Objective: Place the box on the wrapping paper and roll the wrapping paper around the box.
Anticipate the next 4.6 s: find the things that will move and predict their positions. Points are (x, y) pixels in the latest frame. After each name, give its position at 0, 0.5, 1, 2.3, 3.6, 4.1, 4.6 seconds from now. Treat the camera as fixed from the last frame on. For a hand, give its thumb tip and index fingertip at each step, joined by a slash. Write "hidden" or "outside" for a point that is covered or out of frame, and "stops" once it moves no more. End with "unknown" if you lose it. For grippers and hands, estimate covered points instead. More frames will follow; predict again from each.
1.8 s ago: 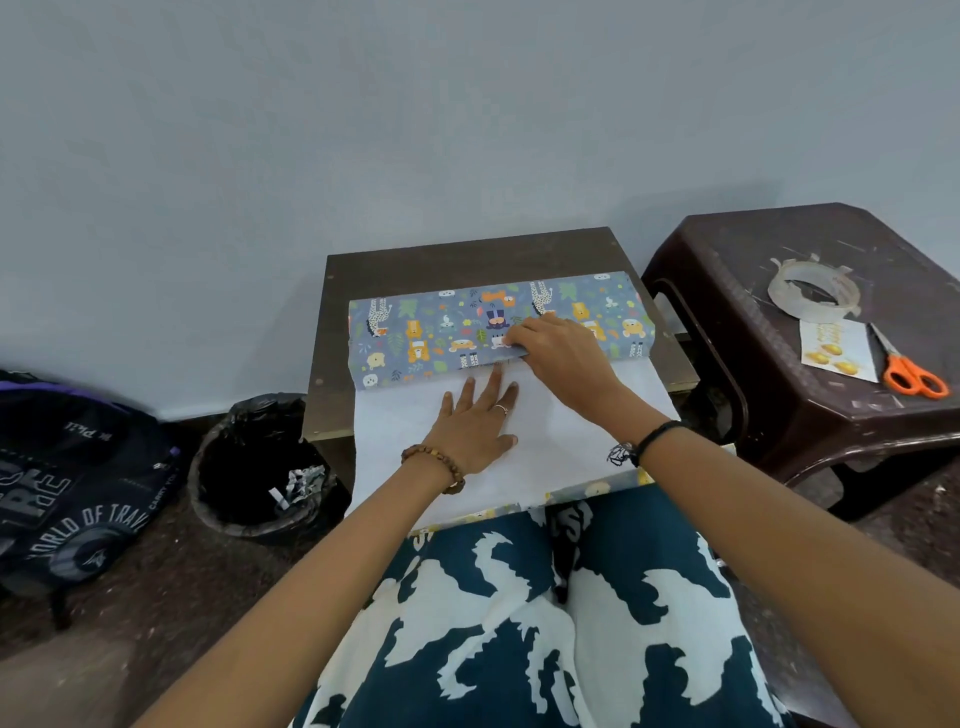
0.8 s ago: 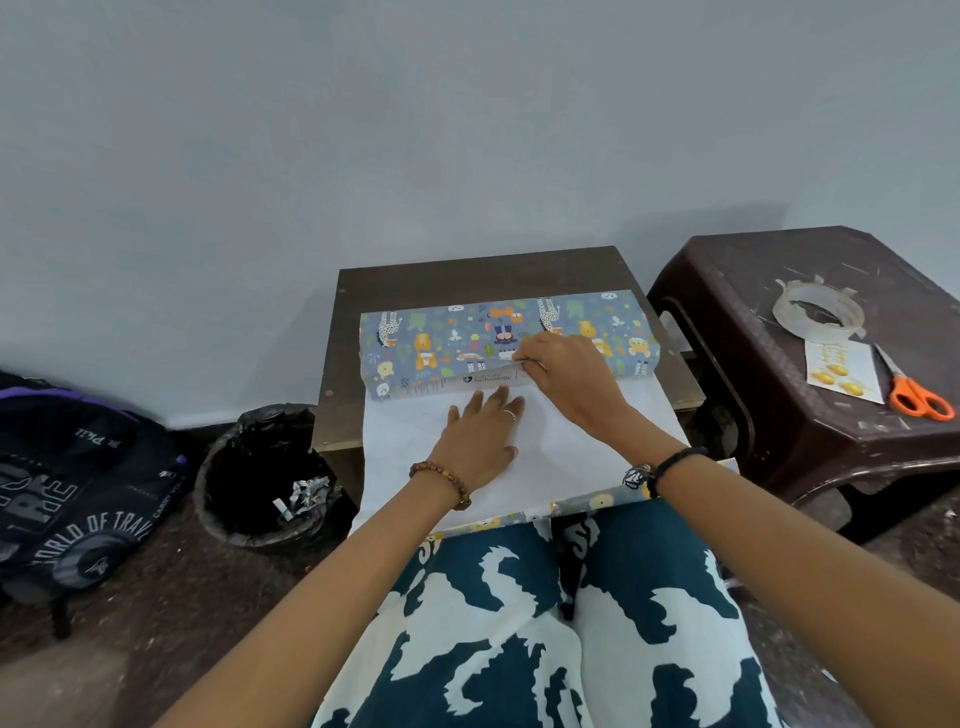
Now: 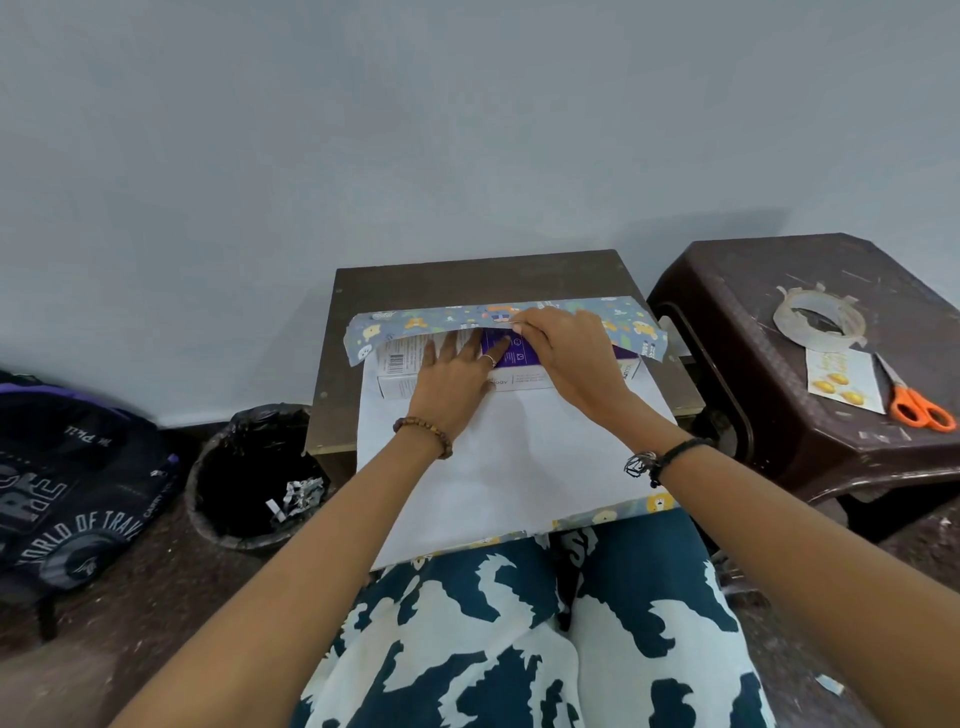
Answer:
left hand: (490, 377)/(500, 327) (489, 377)/(498, 327) (487, 378)/(494, 329) (484, 425)/(498, 391) (480, 367)/(460, 340) (470, 368)/(455, 339) (389, 359)/(376, 373)
right hand: (524, 328)/(517, 316) (526, 342)/(523, 320) (526, 336)/(521, 325) (535, 370)/(516, 357) (514, 377)/(521, 337) (525, 371)/(536, 334) (525, 374)/(535, 331)

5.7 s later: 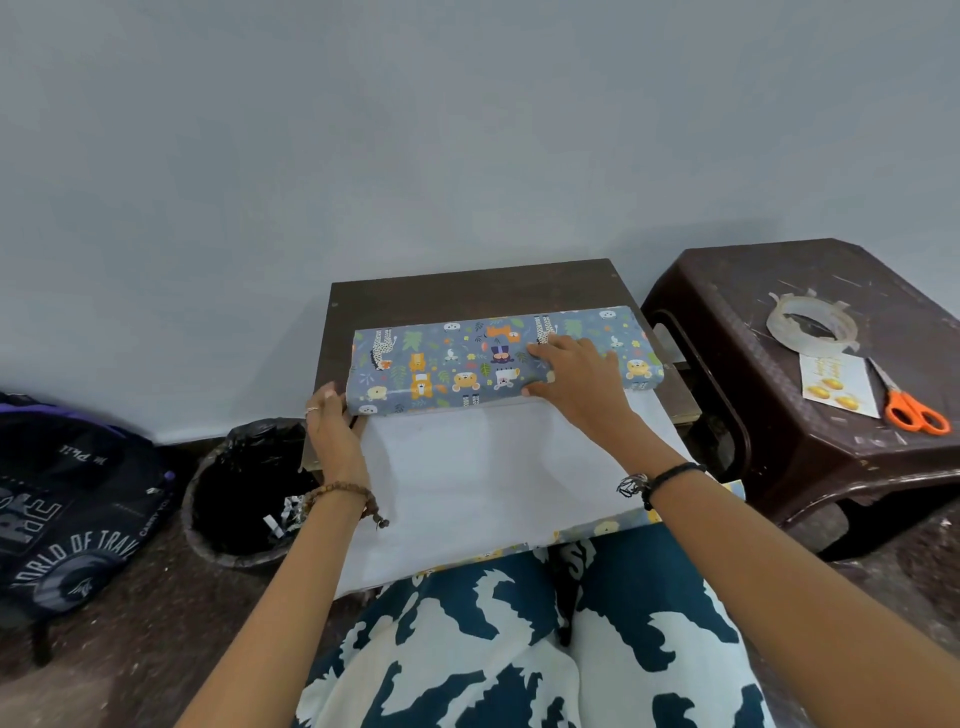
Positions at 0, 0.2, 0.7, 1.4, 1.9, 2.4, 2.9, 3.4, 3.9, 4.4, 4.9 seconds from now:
left hand: (337, 393)/(345, 382) (385, 372)/(381, 340) (466, 424)/(484, 379) (455, 450)/(488, 390) (487, 451)/(523, 413) (487, 452)/(524, 412) (484, 455)/(522, 412) (470, 421)/(481, 382) (478, 377)/(497, 340) (478, 379)/(496, 341) (484, 384)/(500, 341)
right hand: (523, 379)/(532, 341) (522, 383)/(530, 343) (519, 381)/(530, 347) (529, 373)/(536, 356) (520, 367)/(500, 358) (522, 374)/(495, 351) (521, 367)/(495, 350) (519, 374)/(501, 351) (614, 393)/(631, 378) stops

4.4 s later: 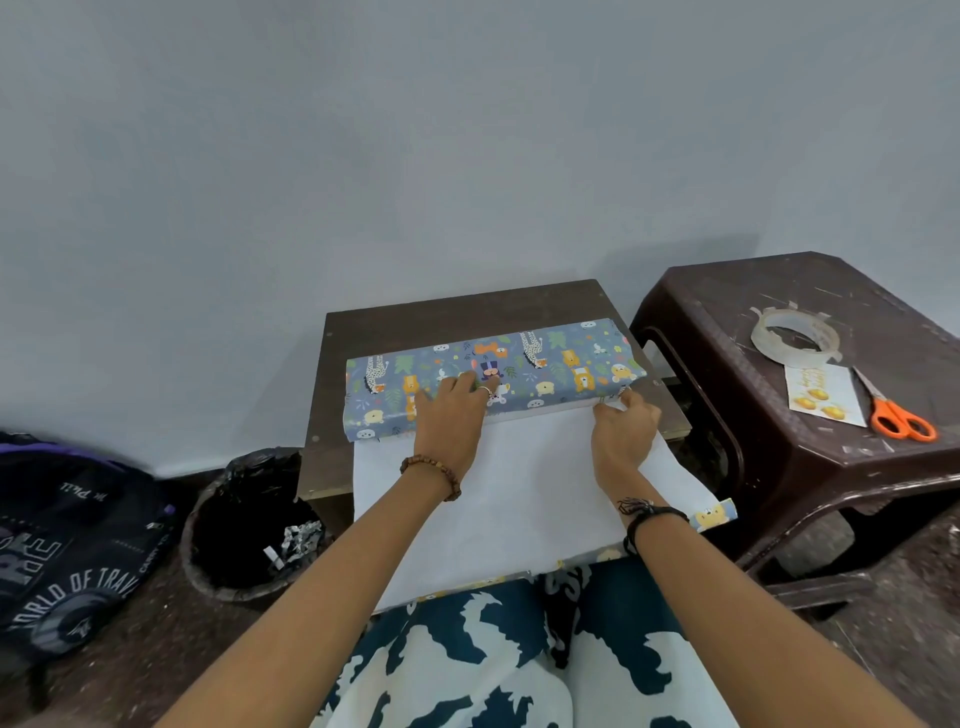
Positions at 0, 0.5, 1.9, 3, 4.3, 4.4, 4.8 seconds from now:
left hand: (470, 402)/(487, 363) (476, 407)/(490, 364) (469, 413)/(486, 366) (467, 414)/(481, 391) (361, 418)/(361, 436) (361, 418)/(361, 432) (361, 421)/(362, 440)
right hand: (607, 405)/(625, 391) (605, 405)/(622, 390) (605, 400)/(616, 393) (495, 397)/(489, 362) (493, 395)/(487, 369) stops

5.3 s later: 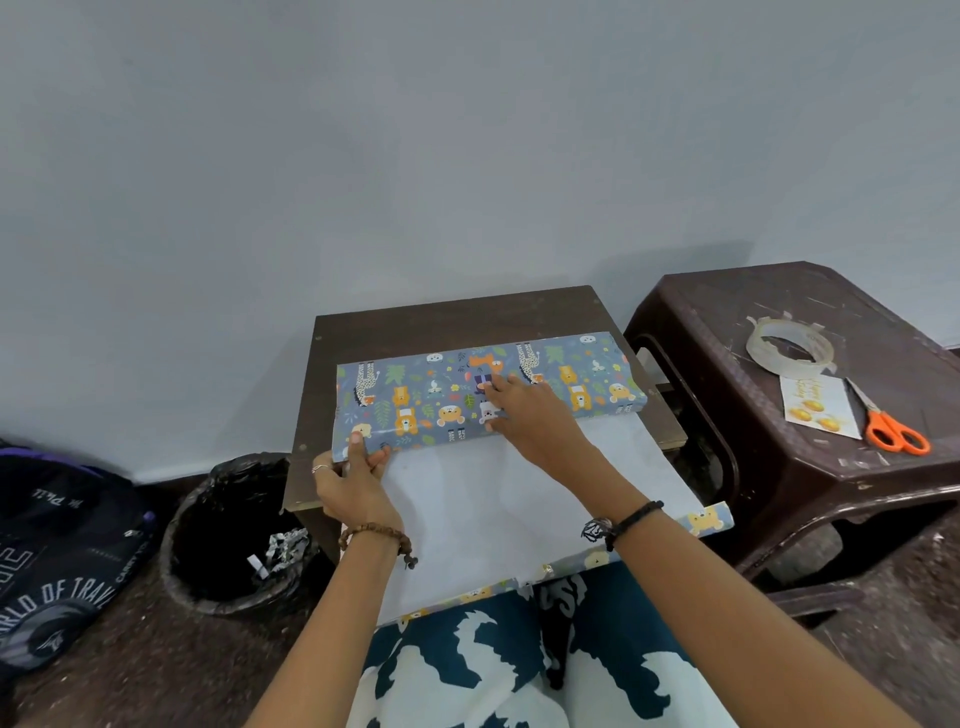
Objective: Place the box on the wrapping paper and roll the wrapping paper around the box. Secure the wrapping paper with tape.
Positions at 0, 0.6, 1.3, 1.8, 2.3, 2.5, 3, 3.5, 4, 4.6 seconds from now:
roll of clear tape: (789, 347) (789, 347) (806, 346) (721, 293) (577, 308) stops
orange-handled scissors: (883, 423) (883, 423) (883, 423) (883, 423) (883, 423) (883, 423) (897, 434) (901, 362) (636, 372) (640, 368)
left hand: (352, 434)/(353, 448) (476, 404)/(482, 377) (480, 395)/(496, 374) (483, 390)/(510, 355) (489, 391)/(515, 352) (492, 391)/(516, 351) (492, 399)/(518, 351) (488, 399)/(515, 357) (484, 412)/(503, 370) (481, 419)/(490, 375)
right hand: (487, 408)/(483, 380) (491, 406)/(482, 380) (733, 345)/(764, 324) (698, 313)/(689, 307) (595, 313)/(583, 313) (643, 314)/(637, 307) (827, 408)/(858, 398) (858, 363)/(854, 357) (644, 359)/(633, 359) (603, 368)/(622, 404)

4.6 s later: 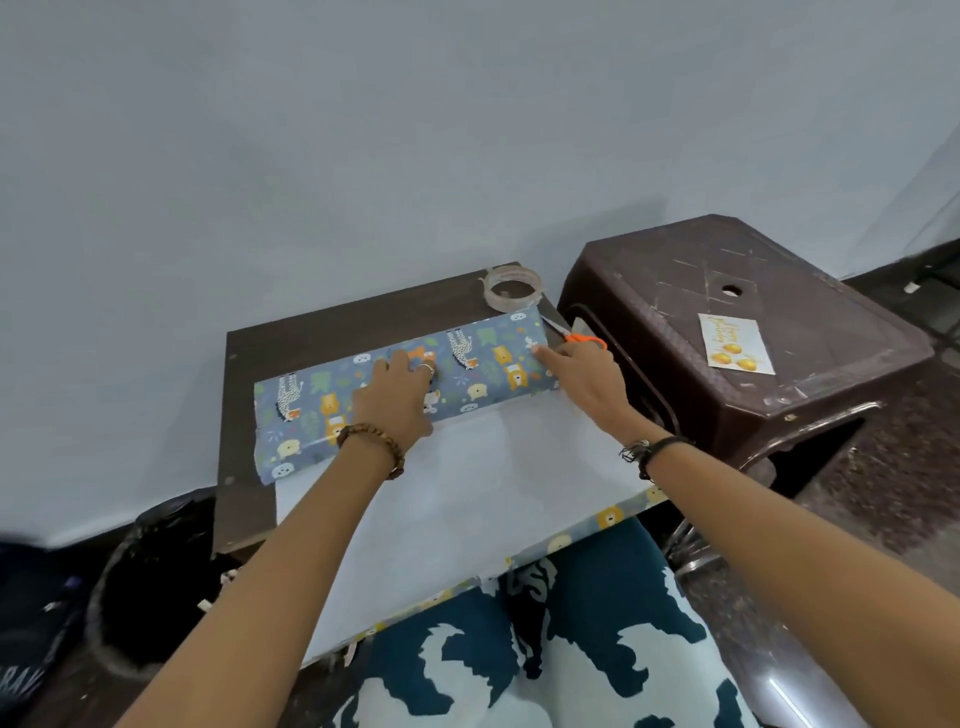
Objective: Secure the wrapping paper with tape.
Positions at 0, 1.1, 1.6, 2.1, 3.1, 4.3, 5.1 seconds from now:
blue patterned wrapping paper: (423, 443) (383, 447) (385, 447) (389, 447) (388, 446) (388, 442) (390, 453)
small strip of clear tape: hidden hidden hidden (458, 282) (383, 410) hidden hidden
left hand: (421, 416)/(424, 369) (364, 394)/(379, 353) (369, 394)/(380, 352) (365, 405)/(374, 367) (378, 423)/(366, 388) (463, 500)/(444, 445) (437, 555)/(424, 534)
right hand: (537, 345)/(561, 379) (518, 288)/(512, 290) (523, 318)/(513, 316) (458, 275)/(458, 279) (391, 403)/(395, 403) (409, 383)/(402, 367) (427, 418)/(437, 421)

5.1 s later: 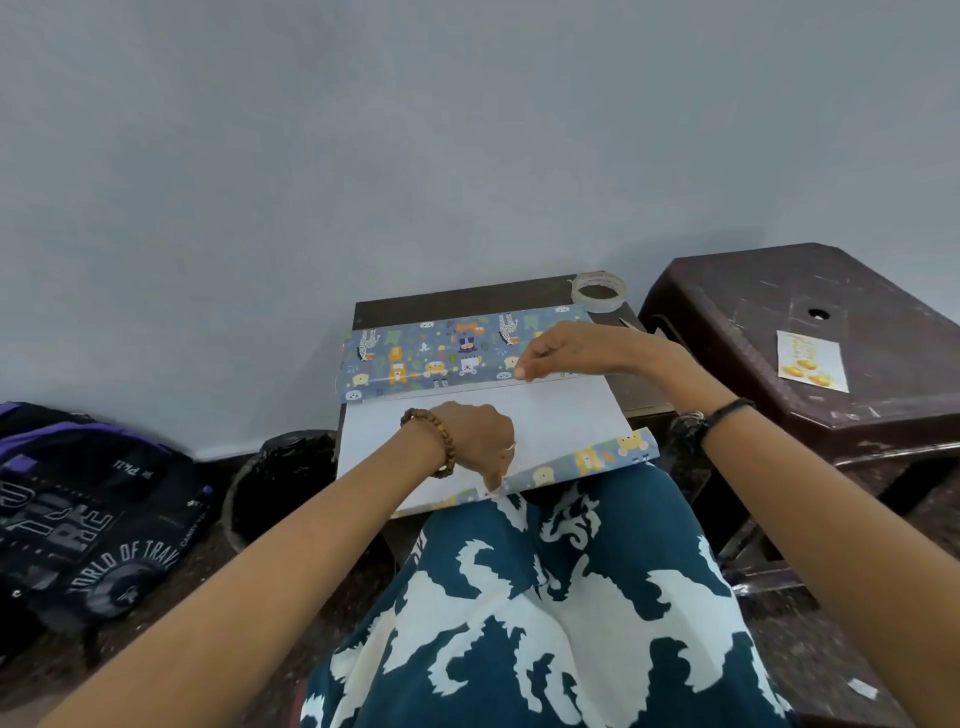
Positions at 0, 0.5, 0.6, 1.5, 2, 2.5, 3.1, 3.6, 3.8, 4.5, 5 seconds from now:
blue patterned wrapping paper: (480, 396) (487, 323) (469, 317) (470, 349) (480, 368) (491, 349) (481, 360) (489, 358) (473, 367) (470, 387) (472, 390)
left hand: (505, 482)/(496, 468) (471, 237)/(471, 244) (464, 215)/(468, 202) (489, 357)/(444, 340) (497, 362)/(445, 344) (499, 312)/(502, 339) (480, 358)/(441, 365) (485, 354)/(445, 365) (481, 362)/(418, 370) (440, 371)/(449, 371) (443, 366)/(448, 367)
right hand: (513, 370)/(519, 380) (518, 312)/(541, 293) (513, 288)/(533, 274) (504, 326)/(510, 324) (517, 369)/(526, 383) (498, 343)/(516, 351) (479, 430)/(491, 399) (533, 432)/(532, 404) (529, 420)/(534, 418) (492, 390)/(488, 397) (479, 416)/(478, 434)

